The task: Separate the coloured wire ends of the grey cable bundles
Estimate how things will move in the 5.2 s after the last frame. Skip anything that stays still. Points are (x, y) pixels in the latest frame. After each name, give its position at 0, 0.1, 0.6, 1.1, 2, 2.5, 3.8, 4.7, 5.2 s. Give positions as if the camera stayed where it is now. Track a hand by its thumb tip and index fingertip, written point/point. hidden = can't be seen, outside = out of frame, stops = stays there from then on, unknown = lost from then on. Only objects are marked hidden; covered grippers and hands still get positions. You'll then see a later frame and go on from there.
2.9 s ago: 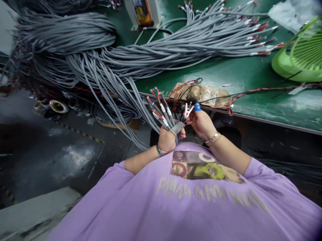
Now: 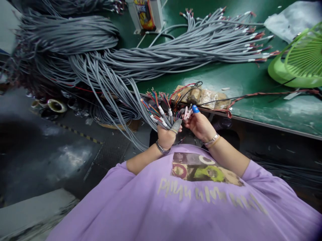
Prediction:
bunch of grey cables with coloured wire ends: (167, 122) (168, 121) (170, 124) (163, 124) (171, 128) (164, 124) (166, 126) (170, 128) (168, 125)
left hand: (181, 118)/(179, 123) (182, 118)/(179, 124) (184, 122)/(181, 125) (177, 123)/(178, 125) (185, 130)/(186, 134) (179, 127)/(179, 122) (176, 129)/(181, 131) (184, 133)/(181, 140) (183, 129)/(180, 134)
right hand: (192, 102)/(186, 112) (193, 101)/(186, 112) (195, 101)/(186, 110) (202, 107)/(194, 119) (194, 123)/(193, 123) (186, 129)/(183, 131) (186, 142)/(176, 131) (182, 131)/(184, 130) (182, 127)/(187, 127)

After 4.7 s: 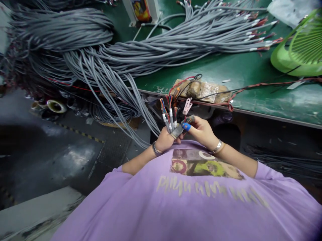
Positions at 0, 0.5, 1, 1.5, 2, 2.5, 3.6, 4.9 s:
bunch of grey cables with coloured wire ends: (171, 124) (168, 121) (165, 119) (170, 122) (166, 122) (168, 122) (168, 122) (171, 114)
left hand: (184, 128)/(181, 135) (184, 124)/(181, 129) (181, 121)/(178, 126) (187, 127)/(181, 132) (181, 123)/(179, 128) (183, 127)/(178, 131) (182, 127)/(178, 130) (182, 122)/(177, 123)
right hand: (182, 126)/(184, 125) (182, 121)/(188, 122) (183, 128)/(185, 130) (180, 125)/(184, 123) (181, 123)/(185, 123) (187, 120)/(186, 118) (185, 127)/(186, 123) (195, 97)/(187, 109)

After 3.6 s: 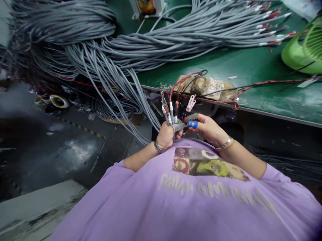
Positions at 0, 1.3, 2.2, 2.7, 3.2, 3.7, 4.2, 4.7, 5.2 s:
bunch of grey cables with coloured wire ends: (171, 118) (174, 110) (175, 114) (173, 111) (175, 111) (173, 113) stops
left hand: (185, 124)/(181, 128) (185, 120)/(179, 120) (187, 123)/(181, 125) (186, 119)/(182, 121) stops
right hand: (188, 124)/(189, 121) (200, 94)/(191, 106) (201, 91)/(188, 104) (198, 91)/(189, 103) (196, 92)/(188, 101) (200, 90)/(189, 102) (196, 93)/(190, 103) (195, 94)/(191, 101) (198, 93)/(190, 102)

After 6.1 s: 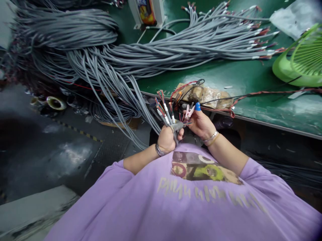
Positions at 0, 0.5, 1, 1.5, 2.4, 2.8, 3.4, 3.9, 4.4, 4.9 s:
bunch of grey cables with coloured wire ends: (168, 120) (170, 121) (169, 121) (169, 122) (168, 121) (168, 122) (173, 127) (169, 124) (168, 124) (166, 124)
left hand: (183, 124)/(179, 126) (184, 125)/(181, 128) (184, 125)/(180, 127) (184, 126)/(181, 128) (183, 124)/(180, 128) (184, 125)/(180, 129) (188, 132)/(183, 138) (183, 125)/(180, 131) (183, 127)/(180, 134) (181, 124)/(179, 131)
right hand: (195, 98)/(186, 109) (195, 99)/(188, 108) (195, 98)/(188, 109) (198, 99)/(188, 109) (193, 101)/(187, 109) (197, 101)/(189, 110) (186, 127)/(192, 128) (191, 128)/(188, 127) (183, 124)/(186, 126) (181, 126)/(183, 125)

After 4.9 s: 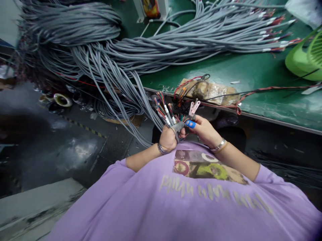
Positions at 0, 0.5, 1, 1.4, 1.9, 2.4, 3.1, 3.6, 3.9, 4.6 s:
bunch of grey cables with coloured wire ends: (170, 120) (171, 120) (172, 120) (171, 119) (168, 119) (176, 116) (175, 120) (175, 117) (175, 117) (172, 119)
left hand: (185, 121)/(182, 128) (186, 122)/(183, 129) (188, 122)/(184, 128) (186, 121)/(182, 128) (183, 121)/(178, 126) (193, 121)/(185, 124) (190, 123)/(184, 127) (191, 121)/(186, 124) stops
right hand: (185, 122)/(186, 122) (185, 118)/(188, 121) (185, 117)/(188, 121) (186, 119)/(190, 123) (196, 116)/(194, 121) (203, 96)/(190, 107) (204, 95)/(192, 108) (200, 98)/(189, 107) (200, 94)/(191, 105) (197, 98)/(192, 107)

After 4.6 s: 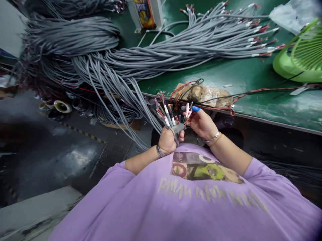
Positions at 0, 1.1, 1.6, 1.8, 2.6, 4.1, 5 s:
right hand: (192, 102)/(187, 110) (194, 101)/(187, 110) (193, 99)/(188, 108) (192, 100)/(187, 108) (186, 124)/(187, 126) (198, 104)/(193, 116) (200, 98)/(187, 111)

